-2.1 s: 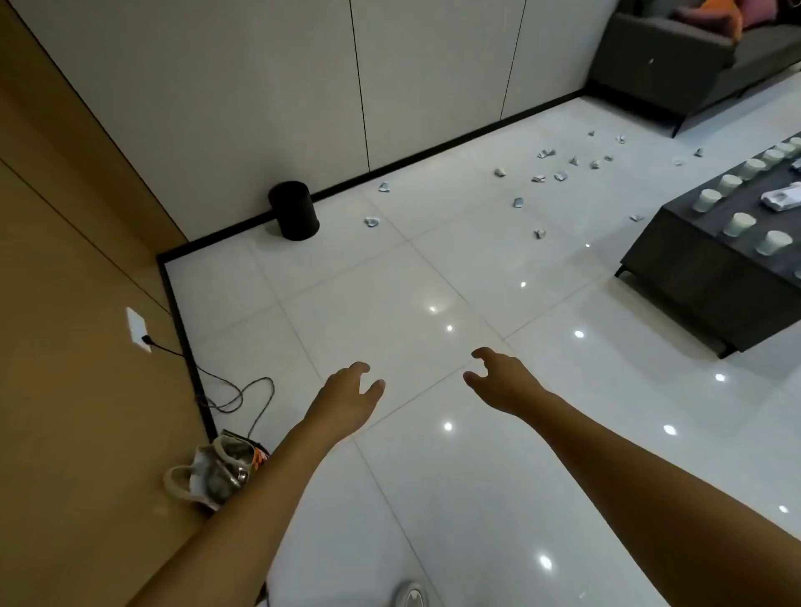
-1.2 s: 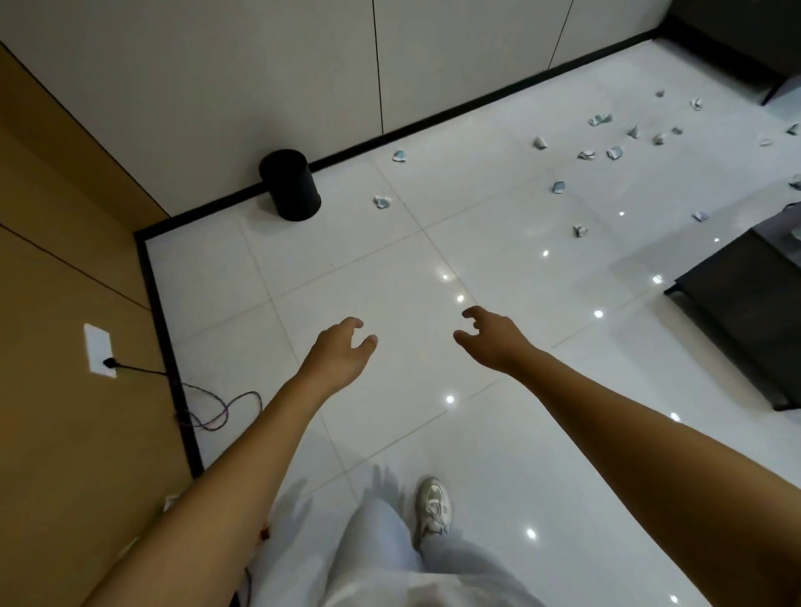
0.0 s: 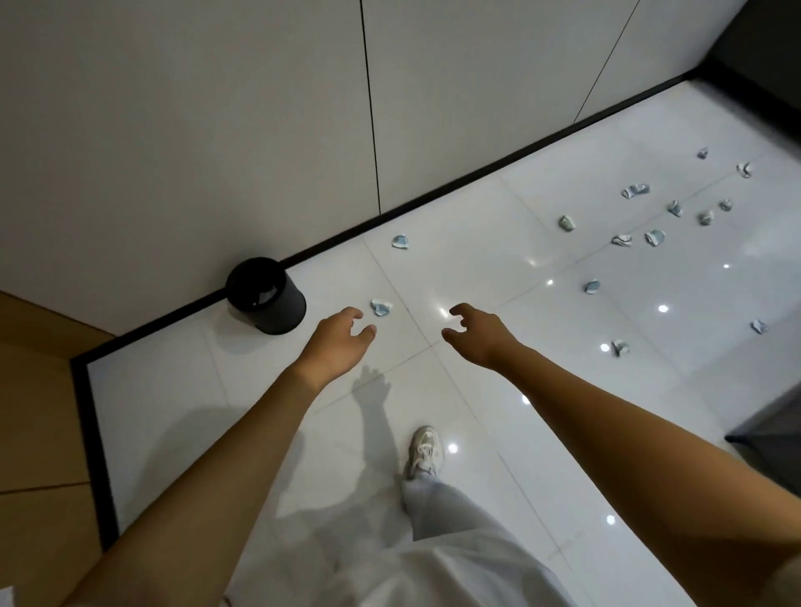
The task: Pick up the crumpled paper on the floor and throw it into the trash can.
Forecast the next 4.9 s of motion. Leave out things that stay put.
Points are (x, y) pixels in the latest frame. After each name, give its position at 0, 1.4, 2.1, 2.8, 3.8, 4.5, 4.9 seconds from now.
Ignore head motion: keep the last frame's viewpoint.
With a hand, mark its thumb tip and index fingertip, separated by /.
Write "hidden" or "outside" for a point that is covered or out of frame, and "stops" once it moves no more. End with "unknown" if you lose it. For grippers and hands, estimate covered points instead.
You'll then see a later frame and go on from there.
crumpled blue and white paper cup: (380, 307) (380, 307) (380, 307) (380, 307) (381, 305) (377, 306) (347, 290)
crumpled blue and white paper cup: (400, 242) (400, 242) (400, 242) (400, 242) (398, 242) (393, 247) (355, 246)
left hand: (373, 323)/(362, 312) (434, 63)/(423, 73) (397, 91)/(387, 106) (373, 196)/(369, 208) (389, 288)/(370, 295) (383, 298)/(368, 298) (353, 280)/(336, 280)
right hand: (444, 328)/(453, 308) (477, 64)/(479, 66) (433, 65)/(427, 69) (399, 154)/(392, 157) (400, 246)/(391, 237) (397, 251)/(386, 244) (361, 248)/(347, 242)

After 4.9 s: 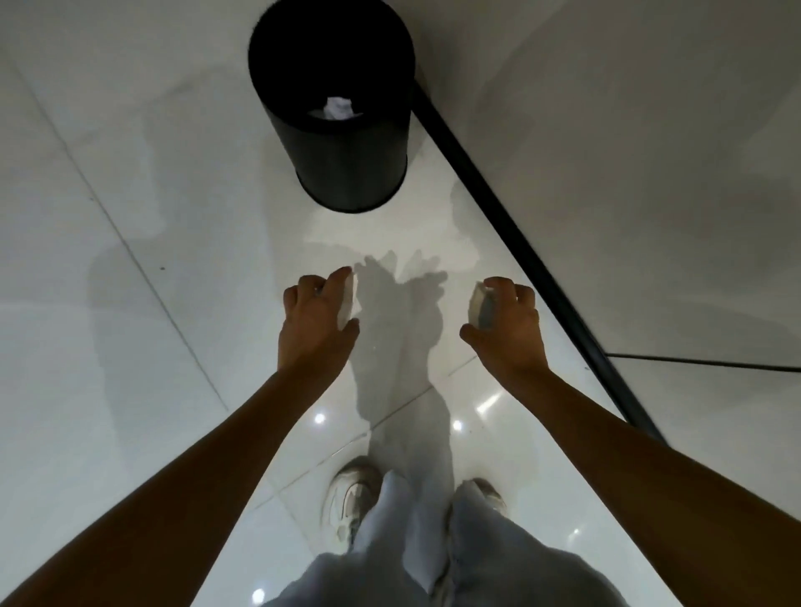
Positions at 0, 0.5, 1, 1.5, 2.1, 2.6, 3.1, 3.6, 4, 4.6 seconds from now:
crumpled blue and white paper cup: (345, 300) (94, 100) (103, 38) outside hidden hidden hidden hidden hidden hidden
crumpled blue and white paper cup: (482, 307) (377, 42) outside hidden hidden hidden hidden hidden hidden hidden
left hand: (353, 319)/(346, 268) (137, 143)/(65, 12) (143, 66)/outside outside outside unknown
right hand: (466, 328)/(484, 284) (335, 94)/outside outside outside outside unknown

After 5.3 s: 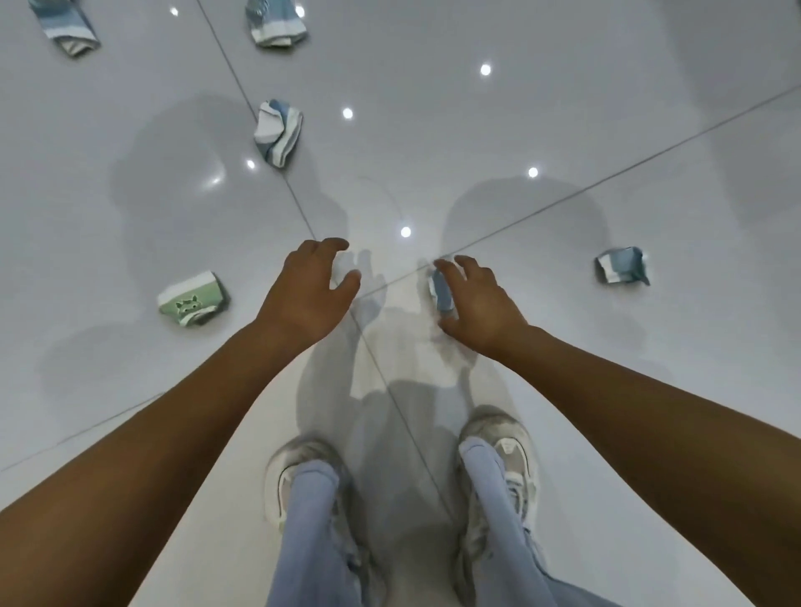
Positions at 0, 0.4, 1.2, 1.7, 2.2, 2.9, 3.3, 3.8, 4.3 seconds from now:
crumpled blue and white paper cup: (441, 290) (428, 270) (410, 193) (389, 202) (342, 201) hidden hidden hidden hidden
crumpled blue and white paper cup: (622, 265) (622, 265) (622, 265) (606, 266) (556, 236) hidden hidden hidden hidden
left hand: (355, 268)/(345, 240) (410, 252)/(399, 223) (438, 202)/(426, 180) (421, 211)/(403, 186) (384, 206)/(349, 165) unknown
right hand: (441, 317)/(439, 260) (415, 284)/(421, 238) (490, 235)/(511, 176) (593, 280)/(606, 253) (530, 261)/(541, 211) unknown

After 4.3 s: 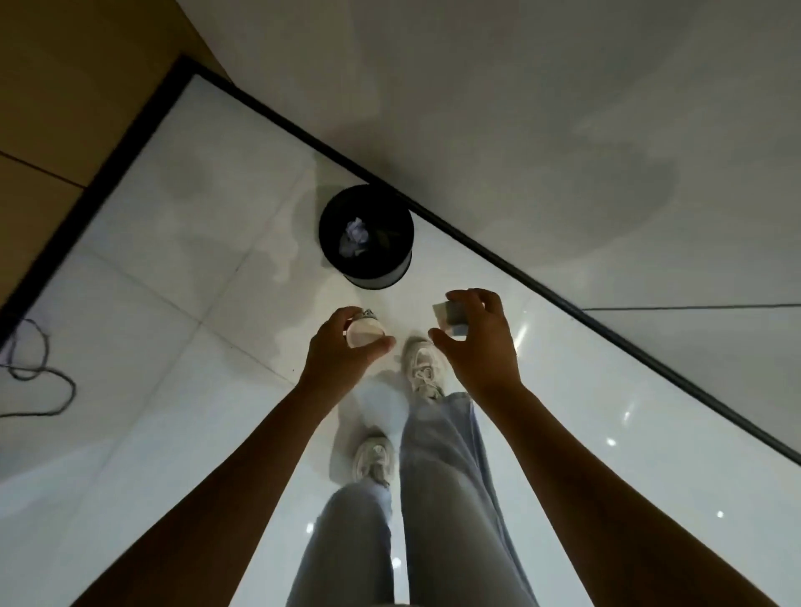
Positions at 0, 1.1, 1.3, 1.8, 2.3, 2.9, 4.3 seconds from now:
crumpled blue and white paper cup: (364, 329) (357, 214) hidden hidden hidden hidden hidden
left hand: (394, 337)/(369, 314) (373, 217)/(343, 199) (359, 234)/(335, 214) (471, 322)/(478, 283) (676, 590)/(691, 544) outside outside
right hand: (431, 329)/(450, 293) (401, 271)/(422, 233) (411, 279)/(435, 243) (514, 368)/(555, 333) outside outside outside

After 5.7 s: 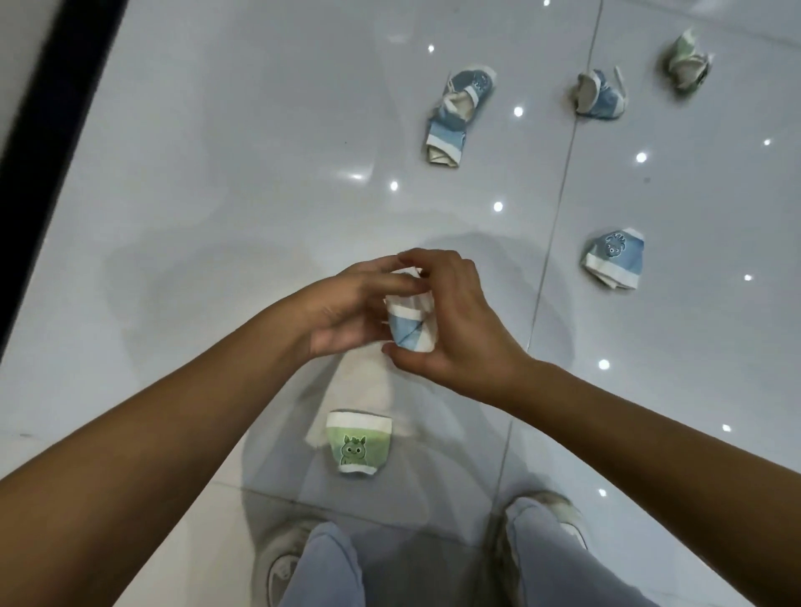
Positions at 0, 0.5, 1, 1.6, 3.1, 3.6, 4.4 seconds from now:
crumpled white and blue paper cup: (411, 319) (295, 298) (279, 326) (278, 323) hidden hidden hidden
crumpled green paper cup: (359, 442) (359, 442) (340, 456) (353, 398) hidden hidden hidden
left hand: (430, 290)/(444, 271) (303, 268)/(301, 266) (289, 300)/(280, 289) (297, 294)/(283, 280) unknown
right hand: (388, 346)/(402, 259) (323, 403)/(333, 303) (352, 485)/(313, 421) (369, 399)/(328, 358) unknown

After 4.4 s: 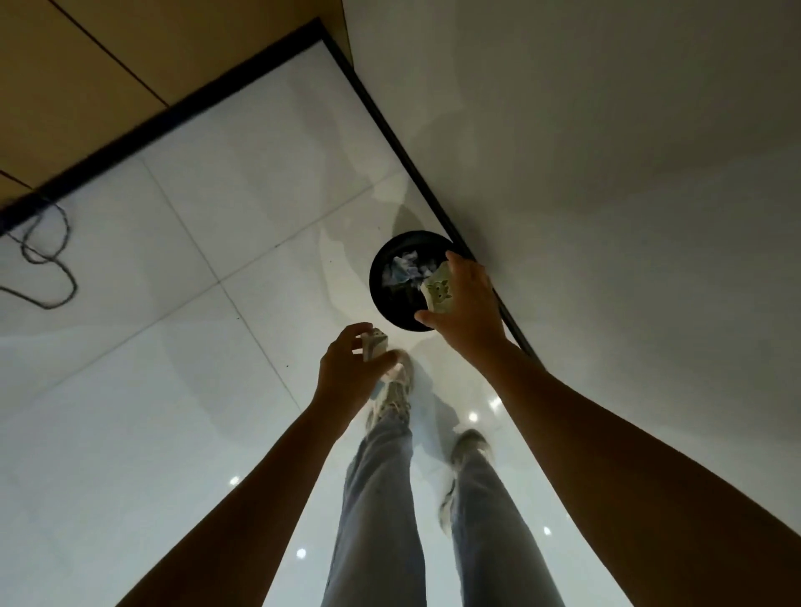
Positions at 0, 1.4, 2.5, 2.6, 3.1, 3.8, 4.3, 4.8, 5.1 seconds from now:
left hand: (397, 347)/(374, 324) (565, 537)/(557, 489) outside outside outside outside outside outside outside
right hand: (416, 308)/(453, 248) (595, 603)/(644, 547) outside outside outside outside outside outside outside

